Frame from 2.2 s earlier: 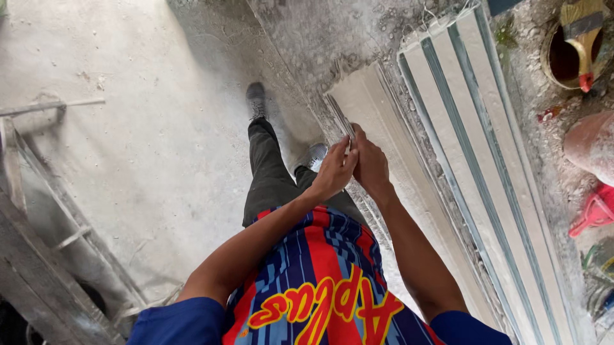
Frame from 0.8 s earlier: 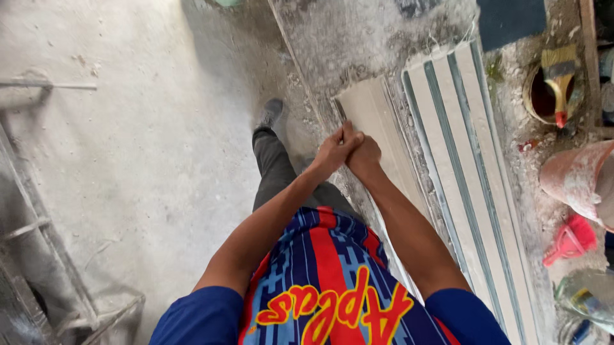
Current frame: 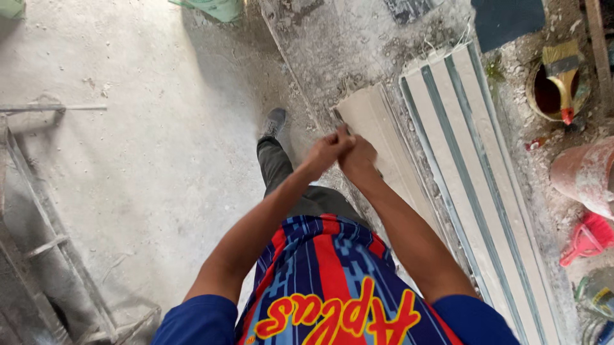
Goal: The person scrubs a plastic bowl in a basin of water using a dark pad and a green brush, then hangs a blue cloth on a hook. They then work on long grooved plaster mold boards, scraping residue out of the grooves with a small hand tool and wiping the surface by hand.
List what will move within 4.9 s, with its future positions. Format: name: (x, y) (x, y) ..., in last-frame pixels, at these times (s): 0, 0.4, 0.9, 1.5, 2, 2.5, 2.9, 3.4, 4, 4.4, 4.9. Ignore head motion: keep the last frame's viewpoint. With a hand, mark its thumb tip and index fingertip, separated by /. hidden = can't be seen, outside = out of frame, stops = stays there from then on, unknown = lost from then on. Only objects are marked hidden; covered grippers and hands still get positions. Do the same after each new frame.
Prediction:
small metal hand scraper: (357, 147) (351, 137) (345, 127) (344, 121) (338, 119) (344, 138) (352, 171) (334, 155) (317, 154) (314, 142) (315, 138)
left hand: (354, 137)/(352, 135) (343, 121)/(345, 123) (343, 124)/(335, 122) (346, 120)/(343, 125) (334, 124)/(325, 117) (306, 135)/(300, 127) (334, 114)/(339, 100) (333, 118)/(347, 109) (330, 125)/(334, 122) (324, 134)/(327, 134) (320, 138)/(324, 137)
right hand: (336, 133)/(339, 131) (335, 134)/(336, 111) (327, 124)/(329, 109) (342, 114)/(336, 124) (335, 114)/(339, 126) (340, 133)/(342, 143) (348, 164)/(353, 175) (331, 155)/(332, 167) (319, 144)/(320, 146) (318, 134)/(312, 142) (317, 130)/(313, 138)

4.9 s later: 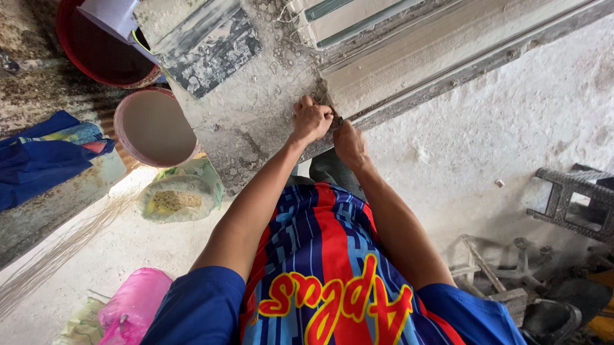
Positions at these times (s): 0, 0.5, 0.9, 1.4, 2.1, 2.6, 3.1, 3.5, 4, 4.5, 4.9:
right hand: (331, 122)/(338, 124) (334, 120)/(340, 120) (335, 121)/(342, 124) (334, 122)/(339, 124) (330, 114)/(338, 119) (334, 112)/(340, 116) (334, 117)/(340, 121) (328, 109)/(336, 112) (332, 106)/(337, 112) (333, 115)/(340, 115) (330, 106)/(338, 110)

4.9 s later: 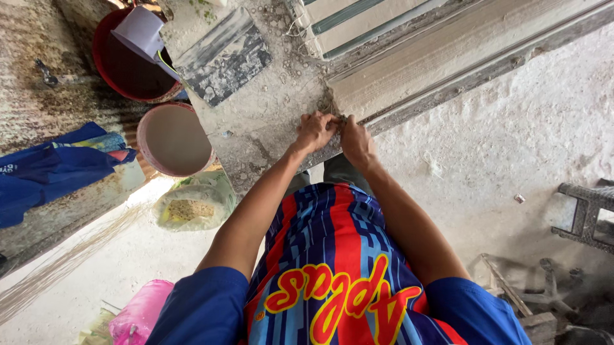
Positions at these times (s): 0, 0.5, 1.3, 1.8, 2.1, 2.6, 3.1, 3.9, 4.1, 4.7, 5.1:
left hand: (344, 127)/(344, 121) (345, 119)/(338, 115) (353, 114)/(347, 113) (346, 105)/(342, 103) (346, 100)/(345, 92) (347, 107)/(349, 102) (345, 115)/(349, 111) (334, 141)/(341, 135) (342, 135)/(345, 120) (335, 134)/(348, 120) (340, 133)/(341, 123)
right hand: (337, 114)/(346, 117) (340, 119)/(349, 123) (348, 125)/(352, 127) (343, 124)/(348, 128) (340, 117)/(344, 121) (336, 117)/(342, 122) (345, 125)/(350, 127) (345, 114)/(351, 122) (343, 114)/(349, 119) (350, 113)/(352, 122) (337, 108)/(345, 115)

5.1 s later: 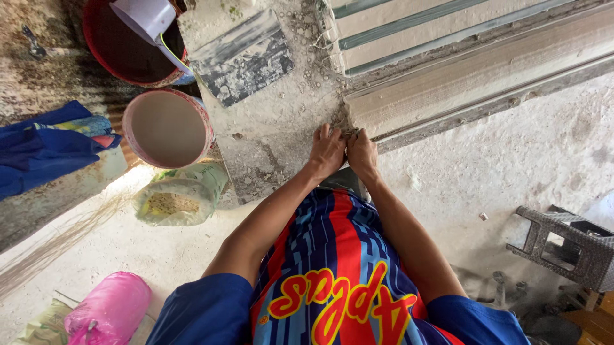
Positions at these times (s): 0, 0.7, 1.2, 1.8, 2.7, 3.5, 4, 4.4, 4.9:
small metal hand scraper: (354, 137) (357, 134) (351, 128) (356, 151) (354, 148) (363, 142) (359, 146) (358, 151) (362, 136)
left hand: (345, 148)/(347, 137) (349, 134)/(350, 133) (351, 119)/(341, 117) (349, 125)/(351, 124) (352, 115)/(350, 124) (357, 126)/(355, 132) (356, 137)/(353, 137) (357, 143)/(354, 144) (360, 134)/(357, 133)
right hand: (348, 125)/(354, 132) (351, 124)/(358, 130) (344, 128)/(352, 126) (343, 123)/(349, 129) (341, 126)/(348, 129) (356, 112)/(355, 122) (345, 117)/(344, 132) (344, 105)/(353, 114) (341, 132)/(347, 131)

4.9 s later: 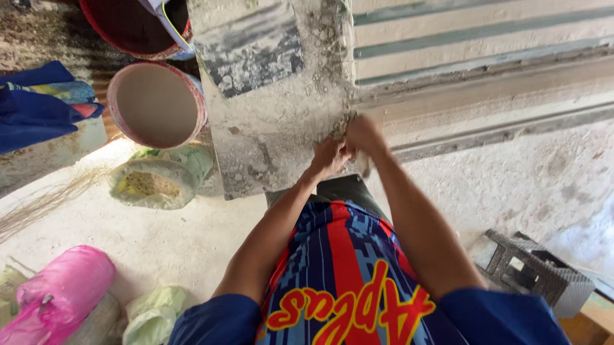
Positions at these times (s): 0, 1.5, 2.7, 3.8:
small metal hand scraper: (361, 149) (344, 164) (344, 168) (345, 177)
left hand: (359, 148)/(357, 146) (379, 126)/(355, 132) (351, 148)/(365, 113) (323, 129)/(322, 111)
right hand: (341, 143)/(347, 142) (338, 174)/(345, 155) (336, 178)/(345, 157) (337, 189)/(344, 166)

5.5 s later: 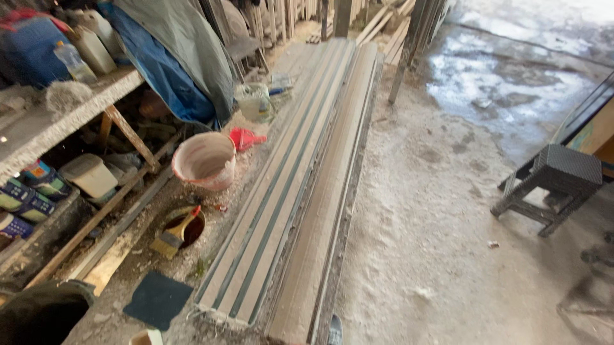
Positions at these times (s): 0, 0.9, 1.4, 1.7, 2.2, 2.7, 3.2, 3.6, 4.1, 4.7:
small metal hand scraper: hidden outside (352, 335) (335, 318) outside (326, 266) outside (321, 302) (319, 310) (310, 343)
left hand: (270, 328)/(262, 326) outside outside outside (289, 326)/(274, 312) (303, 319)/(289, 315) (314, 322)/(308, 332) (327, 278)/(320, 287) (327, 283)/(319, 293) (306, 304)/(300, 318)
right hand: outside/(277, 340) outside (351, 342)/(355, 335) (324, 313)/(323, 310) (303, 332)/(306, 324) (324, 244)/(319, 251) (313, 320)/(301, 327) (327, 274)/(315, 281) (328, 279)/(313, 286) (305, 324)/(314, 321)

